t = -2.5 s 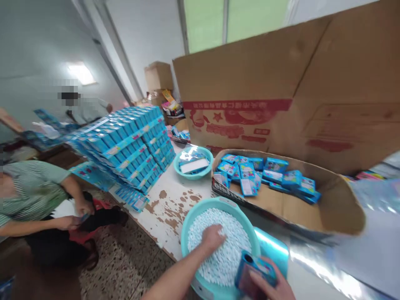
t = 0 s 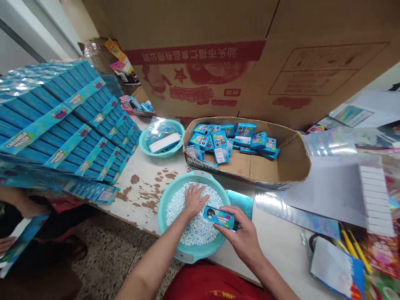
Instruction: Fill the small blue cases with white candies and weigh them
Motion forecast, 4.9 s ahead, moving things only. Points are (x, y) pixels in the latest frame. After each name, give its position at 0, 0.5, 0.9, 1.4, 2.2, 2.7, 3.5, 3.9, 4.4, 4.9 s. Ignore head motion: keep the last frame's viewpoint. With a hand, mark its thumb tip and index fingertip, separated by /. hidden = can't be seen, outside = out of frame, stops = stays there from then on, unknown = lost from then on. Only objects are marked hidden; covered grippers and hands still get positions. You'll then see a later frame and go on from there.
small blue candy case: (219, 218) (214, 212) (205, 216) (207, 216) (208, 214) (205, 215) (247, 207) stops
small blue candy case: hidden hidden hidden hidden hidden hidden hidden (214, 135) (217, 182) (248, 257)
left hand: (207, 195)/(205, 188) (198, 203)/(196, 206) (188, 192)/(188, 196) (191, 189)/(192, 196) (194, 185)/(196, 193) (197, 186)/(197, 195) (222, 156)/(221, 148) (222, 141)/(218, 132) (213, 181)/(202, 183) (196, 200)/(188, 193)
right hand: (216, 222)/(220, 211) (211, 215)/(214, 206) (201, 220)/(202, 210) (204, 220)/(205, 210) (206, 216)/(207, 206) (203, 217)/(204, 207) (247, 209)/(250, 203) (281, 228)/(280, 223) (247, 226)/(252, 208) (245, 261)/(246, 252)

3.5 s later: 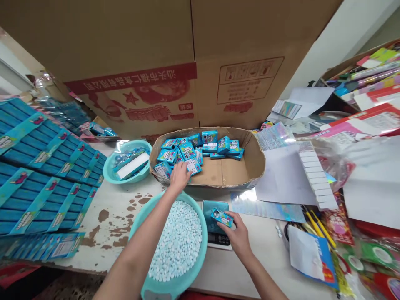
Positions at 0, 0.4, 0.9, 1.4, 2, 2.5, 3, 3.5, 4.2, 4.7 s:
small blue candy case: hidden (183, 150) (179, 204) (223, 280) (201, 282) (240, 281) (255, 281) (263, 275) (260, 277) (266, 281)
left hand: (190, 171)/(188, 163) (192, 154)/(186, 146) (172, 205)/(163, 209) (172, 225)/(164, 218) (172, 227)/(172, 230) (161, 212)/(163, 223) (207, 192)/(209, 205) (210, 189)/(213, 202) (188, 221)/(190, 220) (223, 220)/(218, 213)
right hand: (220, 221)/(224, 213) (252, 234)/(252, 227) (212, 246)/(218, 222) (219, 287)/(223, 274) (201, 270)/(201, 252) (240, 270)/(244, 267) (255, 272)/(256, 266) (263, 265)/(264, 263) (260, 267)/(263, 265) (266, 270)/(268, 269)

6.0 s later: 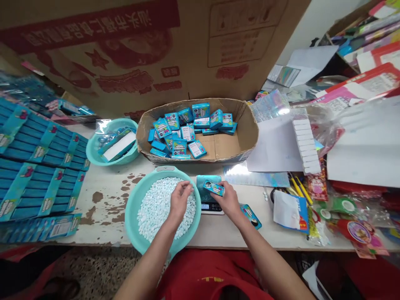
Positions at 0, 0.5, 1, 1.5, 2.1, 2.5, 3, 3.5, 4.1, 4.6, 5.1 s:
small blue candy case: (214, 188) (188, 196) (193, 197) (211, 188) (212, 188) stops
small blue candy case: (251, 217) (251, 217) (251, 217) (251, 217) (251, 217) (251, 217) (245, 219) (242, 221) stops
left hand: (191, 185)/(189, 183) (174, 182)/(180, 182) (174, 186)/(179, 186) (135, 198)/(128, 192) (133, 194)/(128, 187) (170, 181)/(170, 173) (212, 193)/(219, 179) (168, 204)/(170, 201) (194, 188)/(196, 191) (201, 181)/(206, 181) (211, 194)/(218, 182)
right hand: (213, 191)/(217, 185) (193, 198)/(191, 191) (196, 201)/(196, 192) (211, 192)/(214, 184) (250, 210)/(250, 201) (261, 210)/(240, 206) (254, 213)/(243, 213) (253, 223)/(245, 217) (251, 223)/(243, 216) stops

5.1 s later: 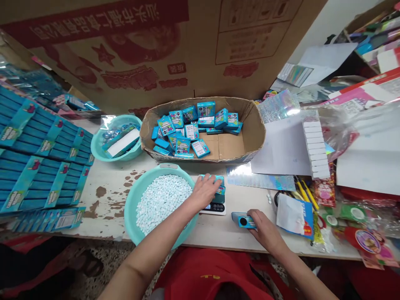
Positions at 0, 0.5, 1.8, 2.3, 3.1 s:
small blue candy case: (218, 188) (112, 181) (111, 190) stops
small blue candy case: (244, 221) (244, 223) (164, 219) (167, 215) (170, 213)
left hand: (214, 195)/(221, 183) (112, 183)/(106, 179) (147, 196)/(149, 199) (149, 190)/(148, 190) (147, 188)/(151, 195)
right hand: (252, 225)/(247, 218) (244, 225)/(248, 217) (163, 221)/(166, 211) (162, 219)/(165, 206) (164, 218)/(167, 204)

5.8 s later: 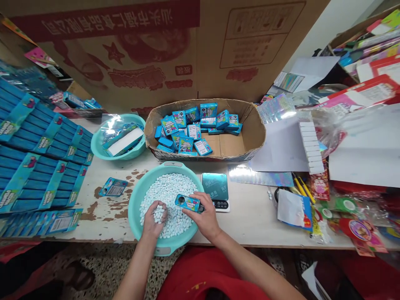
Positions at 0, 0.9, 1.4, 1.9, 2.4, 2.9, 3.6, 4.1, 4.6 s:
small blue candy case: (188, 203) (177, 207) (166, 213) (162, 214) (165, 211) (167, 207) (168, 213) (168, 214) (177, 214)
left hand: (159, 202)/(160, 204) (157, 200)/(156, 203) (146, 191)/(147, 200) (140, 190)/(141, 196) (147, 185)/(144, 189) (152, 185)/(147, 187) (155, 187)/(151, 191) (155, 189)/(152, 192) (144, 188)/(141, 192)
right hand: (183, 210)/(189, 198) (171, 212)/(177, 201) (162, 218)/(164, 206) (156, 218)/(161, 206) (158, 217)/(162, 203) (160, 217)/(165, 203) (161, 219)/(165, 205) (163, 222)/(166, 208) (173, 224)/(177, 207)

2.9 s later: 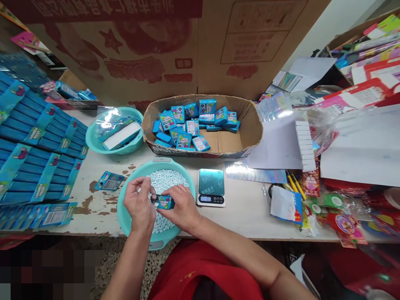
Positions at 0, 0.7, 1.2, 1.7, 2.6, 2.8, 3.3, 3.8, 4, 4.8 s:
small blue candy case: (164, 202) (165, 207) (165, 208) (174, 208) (217, 179) stops
small blue candy case: (201, 143) (201, 143) (201, 143) (201, 143) (201, 143) (201, 143) (201, 143) (205, 139) (217, 143) (164, 203)
handful of white candies: hidden hidden hidden hidden hidden (174, 197) (162, 199) (158, 202) (158, 200) (146, 200)
left hand: (149, 179)/(144, 181) (153, 180)/(148, 185) (153, 183)/(149, 186) (142, 181)/(138, 185) (178, 195)/(178, 197) (176, 192)/(176, 196) (162, 189)/(163, 191) (155, 192)/(156, 192) (156, 191)/(157, 192) (143, 181)/(145, 189)
right hand: (157, 211)/(162, 197) (158, 213)/(162, 199) (160, 216)/(163, 202) (170, 218)/(175, 201) (214, 183)/(219, 174) (224, 179)/(228, 168) (200, 143)/(204, 138) (198, 137)/(203, 132) (210, 149)/(213, 143) (165, 208)/(161, 198)

